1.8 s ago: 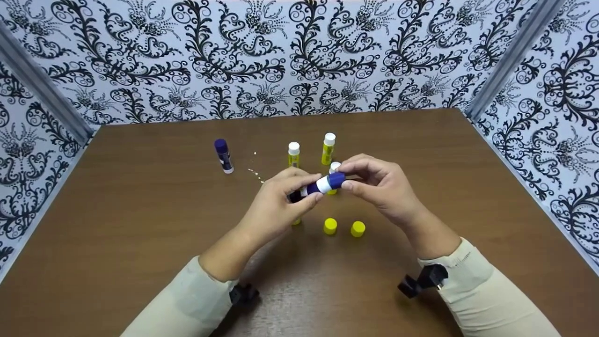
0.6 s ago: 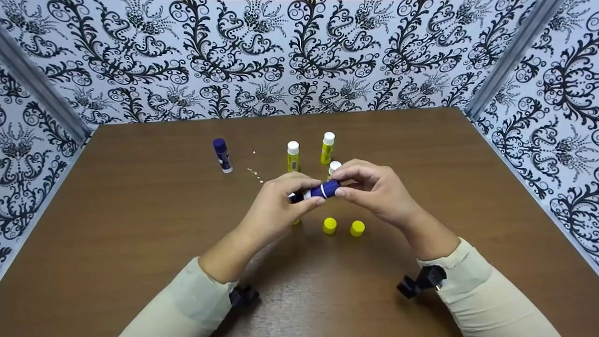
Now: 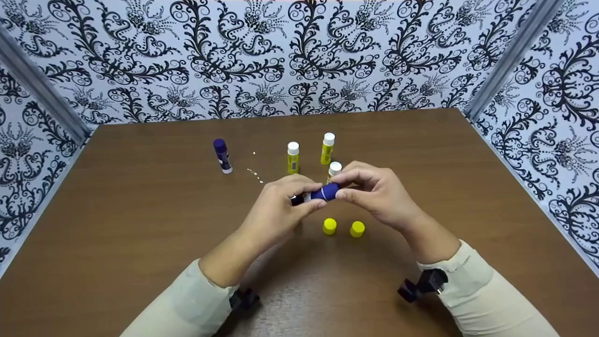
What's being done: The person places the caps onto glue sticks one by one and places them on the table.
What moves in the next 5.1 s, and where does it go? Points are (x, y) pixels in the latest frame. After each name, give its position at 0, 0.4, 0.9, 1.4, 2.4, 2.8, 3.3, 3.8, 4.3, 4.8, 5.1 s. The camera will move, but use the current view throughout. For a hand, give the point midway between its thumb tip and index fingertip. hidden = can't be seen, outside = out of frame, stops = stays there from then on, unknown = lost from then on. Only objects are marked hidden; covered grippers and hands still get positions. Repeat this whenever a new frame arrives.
purple glue stick: (311, 196) (311, 196) (311, 195) (315, 188) (272, 143) (248, 137) (230, 133) (217, 134) (205, 136) (200, 140) (204, 147)
purple cap: (330, 191) (330, 191) (330, 189) (334, 183) (282, 130) (255, 123) (234, 120) (219, 119) (202, 122) (197, 127) (200, 133)
left hand: (328, 198) (327, 198) (329, 197) (331, 190) (280, 139) (255, 132) (235, 128) (221, 128) (206, 128) (203, 133) (206, 140)
right hand: (335, 191) (335, 190) (337, 189) (343, 182) (357, 169) (360, 167) (368, 165) (375, 165) (384, 174) (394, 184) (396, 192)

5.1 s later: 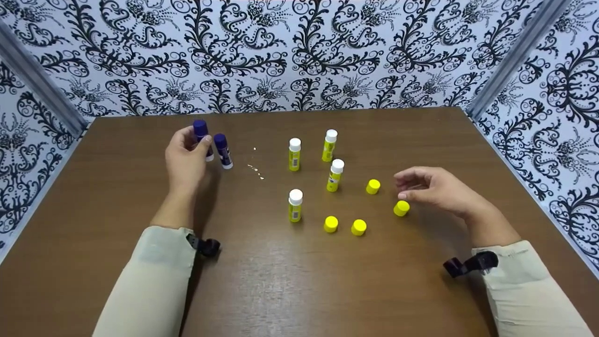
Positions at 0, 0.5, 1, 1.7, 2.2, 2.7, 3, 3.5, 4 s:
purple glue stick: (204, 141) (207, 148) (211, 154) stops
purple cap: (200, 127) (202, 134) (206, 140) stops
yellow cap: (401, 208) (401, 208) (400, 208) (399, 208) (399, 208) (399, 206) (398, 203) (397, 198) (397, 195)
left hand: (206, 134) (208, 141) (212, 148) (213, 151) (213, 150) (213, 148) (211, 146) (206, 137) (212, 126)
right hand: (398, 191) (397, 204) (396, 209) (397, 213) (398, 213) (397, 210) (398, 207) (397, 202) (397, 197)

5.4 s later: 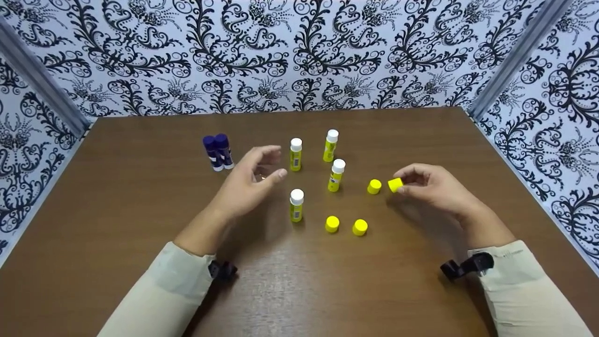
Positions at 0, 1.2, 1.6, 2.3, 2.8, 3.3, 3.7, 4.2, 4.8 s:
yellow cap: (395, 184) (391, 180) (391, 181) (389, 182) (390, 180) (379, 173) (367, 171) (355, 172) (349, 177)
left hand: (285, 163) (304, 207) (303, 210) (303, 211) (304, 209) (306, 204) (307, 201) stops
right hand: (396, 187) (393, 184) (393, 184) (391, 185) (392, 183) (382, 178) (370, 174) (358, 174) (352, 180)

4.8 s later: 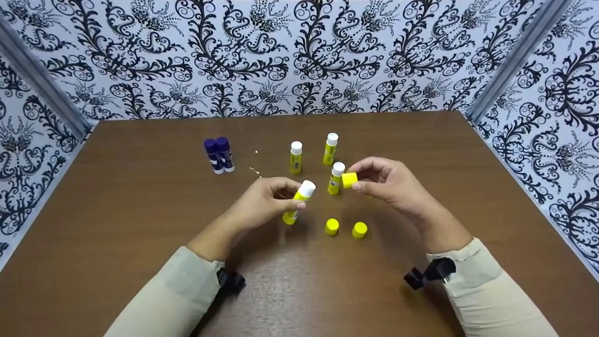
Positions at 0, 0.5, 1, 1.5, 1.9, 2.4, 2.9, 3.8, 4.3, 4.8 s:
yellow cap: (349, 180) (344, 184) (338, 188) (334, 192) (332, 193) (330, 196) (328, 199) (323, 204) stops
left hand: (308, 202) (311, 202) (313, 204) (317, 208) stops
right hand: (352, 182) (346, 186) (341, 192) (338, 196) (335, 197) (334, 200) (331, 203) (327, 208) stops

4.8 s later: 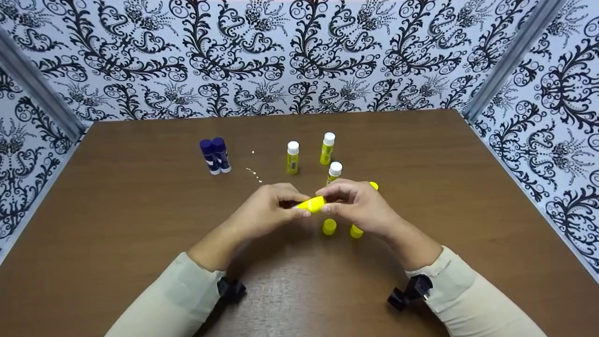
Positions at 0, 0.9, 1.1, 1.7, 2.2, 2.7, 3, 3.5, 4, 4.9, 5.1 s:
yellow glue stick: (299, 209) (301, 205) (302, 203) (301, 201) (296, 195) (289, 188) (285, 184) (278, 178) (271, 173) (248, 160) (241, 158)
yellow cap: (316, 203) (318, 200) (319, 198) (318, 195) (314, 186) (305, 175) (299, 169) (285, 159) (275, 154) (248, 141) (239, 138)
left hand: (314, 211) (316, 208) (316, 207) (315, 203) (310, 196) (302, 186) (296, 180) (285, 172) (277, 167) (251, 151) (244, 149)
right hand: (321, 205) (321, 202) (322, 201) (324, 197) (330, 191) (338, 184) (343, 179) (349, 174) (355, 170) (362, 168) (363, 169)

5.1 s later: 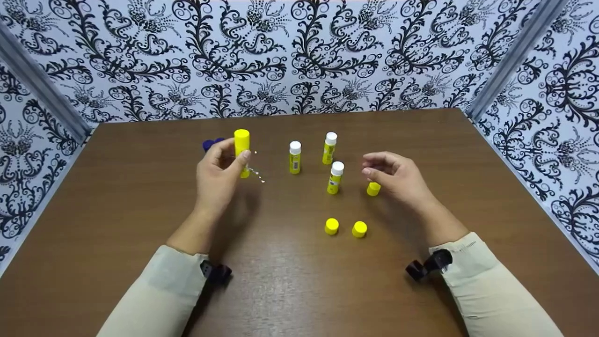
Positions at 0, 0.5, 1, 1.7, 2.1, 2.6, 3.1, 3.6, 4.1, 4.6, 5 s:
yellow glue stick: (243, 158) (230, 154) (219, 151) (201, 150) (194, 152) (192, 155) (195, 158) (200, 161) stops
yellow cap: (241, 139) (227, 135) (214, 131) (195, 131) (187, 133) (185, 139) (188, 145) (194, 148) stops
left hand: (246, 149) (232, 145) (220, 141) (201, 140) (193, 142) (191, 147) (195, 152) (200, 155) stops
right hand: (365, 168) (369, 167) (370, 170) (369, 181) (369, 184) (368, 187) stops

